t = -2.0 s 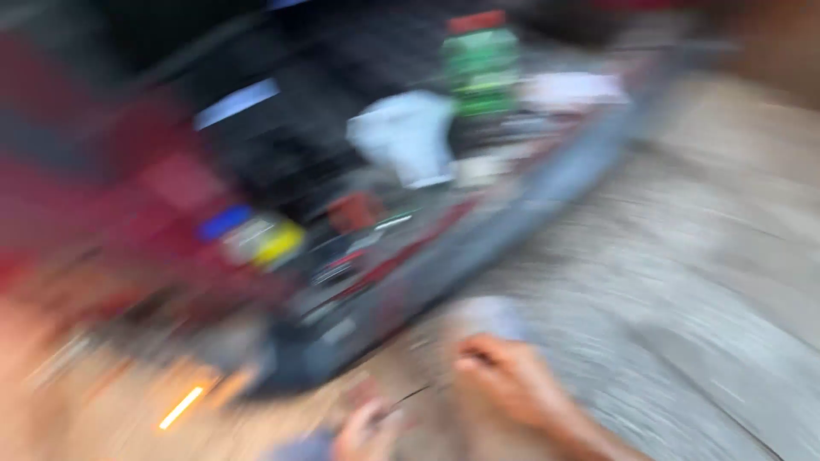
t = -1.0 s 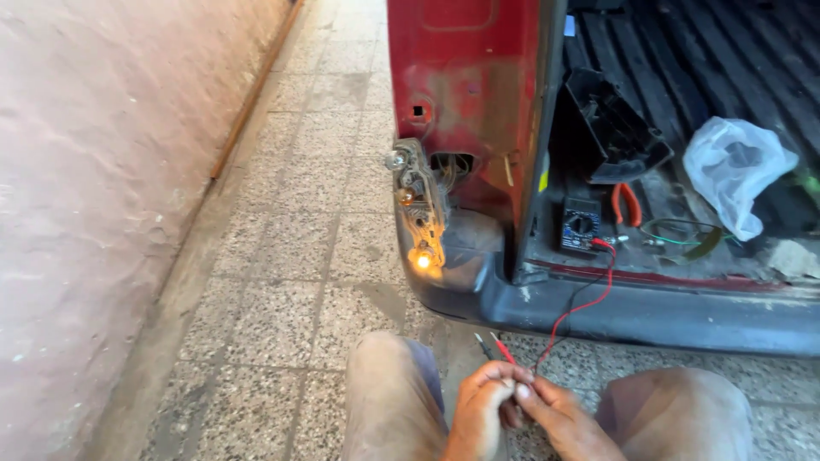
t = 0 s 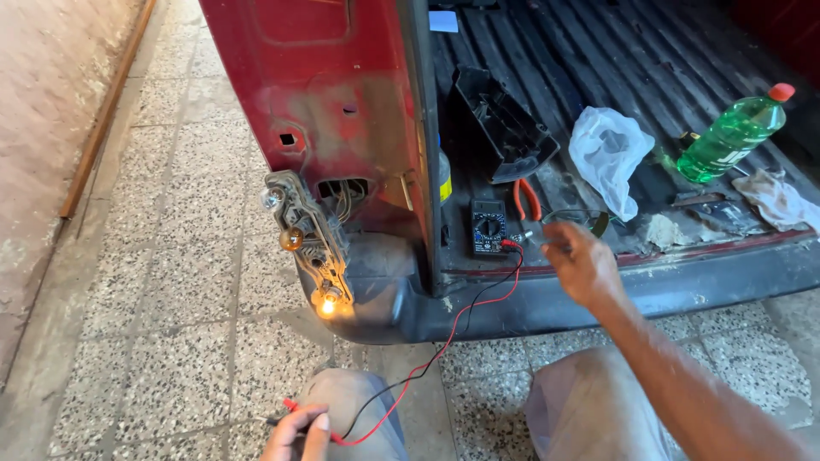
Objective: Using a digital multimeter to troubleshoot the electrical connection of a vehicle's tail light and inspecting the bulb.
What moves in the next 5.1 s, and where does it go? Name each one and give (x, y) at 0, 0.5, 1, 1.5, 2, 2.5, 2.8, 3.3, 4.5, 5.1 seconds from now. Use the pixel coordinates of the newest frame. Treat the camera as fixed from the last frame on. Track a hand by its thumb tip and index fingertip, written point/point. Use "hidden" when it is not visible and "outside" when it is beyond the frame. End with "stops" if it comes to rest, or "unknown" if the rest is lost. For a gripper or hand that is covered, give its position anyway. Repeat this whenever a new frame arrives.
tail light bulb holder: (311, 243) (311, 243) (311, 243) (311, 243) (316, 240) (336, 242) (346, 243) (341, 244) (355, 239) (356, 237)
red and black test probes: (300, 420) (302, 445) (319, 425) hidden hidden hidden hidden hidden hidden hidden
small clear light bulb: (524, 236) (528, 236) (511, 264) (488, 301) (412, 311) (374, 260) (375, 256) (376, 262) (376, 275) (379, 273)
left hand: (325, 425)/(323, 415) (318, 437)/(313, 435) (338, 417)/(314, 406) (311, 369)/(295, 353) (280, 263)/(299, 251) (302, 242)/(314, 246) (320, 240)/(322, 255) (315, 234)/(329, 249) (332, 252)/(331, 228) (331, 252)/(335, 230)
right hand: (546, 253)/(544, 233) (540, 247)/(527, 228) (550, 238)/(547, 219) (497, 316)/(481, 279) (416, 311)/(409, 289) (375, 260)/(380, 243) (377, 257)/(387, 247) (379, 263)/(391, 254) (369, 291)/(383, 266) (369, 286)/(389, 269)

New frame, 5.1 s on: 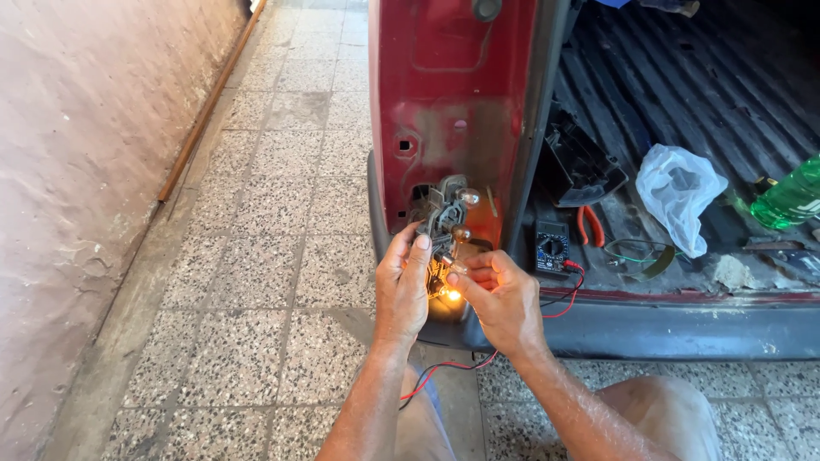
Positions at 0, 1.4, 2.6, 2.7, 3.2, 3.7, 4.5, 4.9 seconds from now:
tail light bulb holder: (445, 233) (450, 233) (447, 230) (446, 230) (429, 234) (417, 237) stops
small clear light bulb: (457, 269) hidden hidden hidden (437, 268) (422, 269) stops
left hand: (424, 242)/(427, 224) (436, 242)/(439, 225) (427, 243)/(431, 228) (423, 242)/(428, 228) (406, 240)/(413, 220) (395, 243)/(402, 222) (405, 241)/(404, 220) (403, 239)/(405, 218)
right hand: (449, 279)/(467, 267) (455, 264)/(457, 262) (449, 265)/(453, 266) (451, 264)/(454, 266) (491, 280)/(476, 287) (509, 337)/(496, 343) (509, 383)/(501, 388) (504, 393)/(496, 397)

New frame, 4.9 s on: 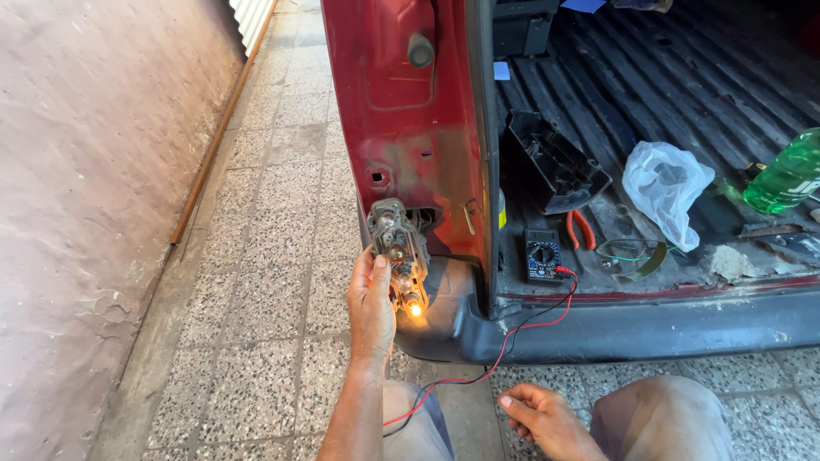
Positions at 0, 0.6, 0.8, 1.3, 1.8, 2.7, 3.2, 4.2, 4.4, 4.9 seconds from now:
tail light bulb holder: (398, 256) (395, 256) (395, 257) (403, 258) (412, 259) (417, 254) (417, 258) (410, 258) (402, 257) (396, 257)
small clear light bulb: (405, 284) (397, 283) (397, 284) (411, 288) (419, 288) (426, 284) (428, 288) (417, 285) (409, 284) (400, 284)
left hand: (383, 262)/(386, 241) (380, 262)/(381, 243) (381, 262)/(381, 243) (390, 265)/(385, 247) (400, 268)/(390, 251) (408, 264)/(396, 250) (408, 267)/(395, 251) (400, 270)/(389, 248) (399, 268)/(387, 248) (388, 272)/(376, 245)
right hand: (507, 402)/(501, 407) (512, 407)/(506, 413) (513, 409)/(508, 417) (511, 411)/(507, 417) (509, 410)/(506, 417) (509, 415)/(505, 421) (507, 416)/(504, 423) (507, 420)/(505, 427) stops

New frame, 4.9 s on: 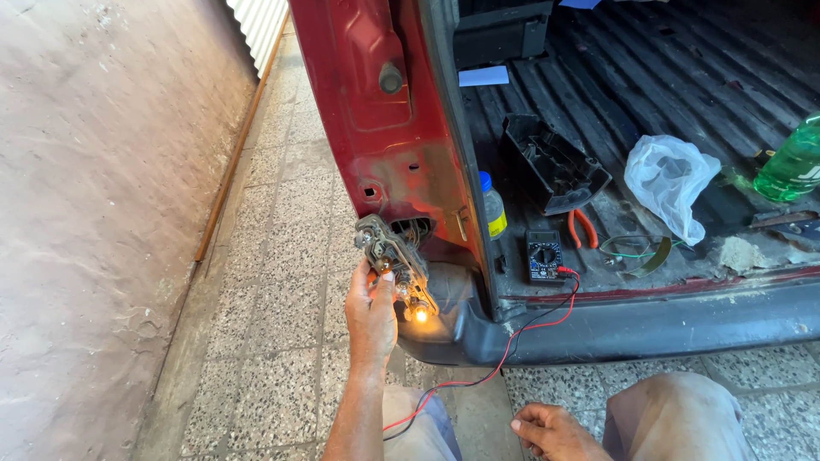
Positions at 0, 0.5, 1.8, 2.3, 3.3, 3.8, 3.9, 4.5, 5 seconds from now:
tail light bulb holder: (396, 265) (393, 265) (397, 262) (416, 260) (411, 271) (400, 276) (400, 276) (426, 269) (414, 265)
small clear light bulb: (401, 291) (396, 291) (401, 290) (428, 288) (427, 292) (405, 297) (405, 298) (436, 296) (422, 294)
left hand: (389, 279)/(377, 254) (382, 275)/(375, 253) (389, 277)/(384, 257) (405, 280)/(398, 268) (413, 292)/(405, 274) (393, 287)/(394, 282) (391, 285)/(391, 277) (416, 273)/(405, 259) (409, 276)/(396, 259)
right hand: (518, 426)/(518, 434) (517, 429)/(515, 435) (518, 430)/(516, 438) (517, 432)/(515, 438) (514, 438)/(513, 444) stops

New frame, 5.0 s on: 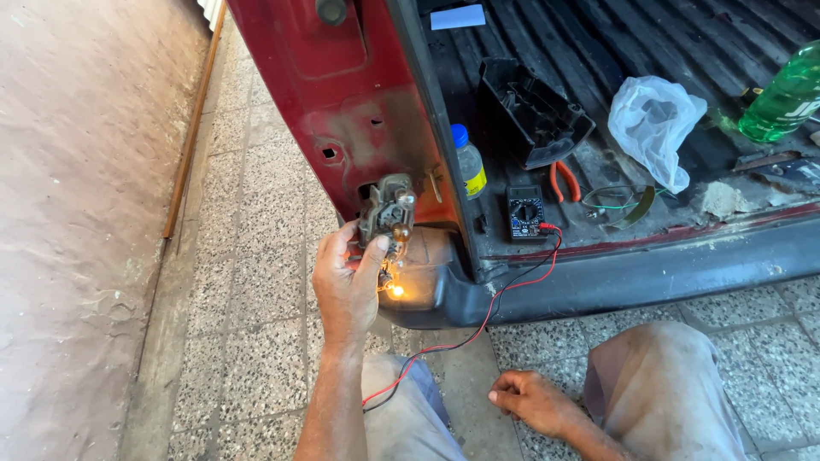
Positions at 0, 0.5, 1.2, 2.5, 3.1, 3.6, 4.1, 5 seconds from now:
black digital multimeter: (525, 213) (525, 213) (525, 213) (537, 226) (459, 350) (374, 399) (360, 408) (384, 391)
left hand: (381, 245)/(366, 227) (382, 237)/(370, 219) (391, 249)/(368, 224) (478, 394)/(472, 379) (417, 358)/(467, 332) (332, 398)/(372, 357) (319, 410)/(352, 370) (352, 404)/(364, 368)
right hand: (497, 399)/(495, 403) (496, 403)/(495, 407) (502, 389)/(501, 393) (551, 243)/(551, 249) (500, 378)/(488, 347) (441, 423)/(430, 385) (392, 428)/(387, 409) outside

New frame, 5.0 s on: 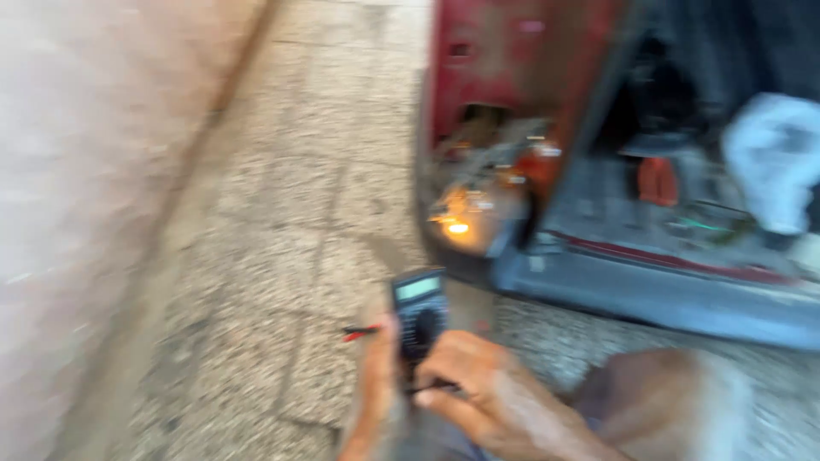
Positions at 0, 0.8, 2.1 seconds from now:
black digital multimeter: (423, 323) (395, 335) (376, 349)
left hand: (385, 326)/(401, 298) (353, 336)/(381, 316) (343, 333)/(392, 310)
right hand: (431, 399)/(427, 389) (618, 244)/(629, 244) (665, 254)/(652, 245)

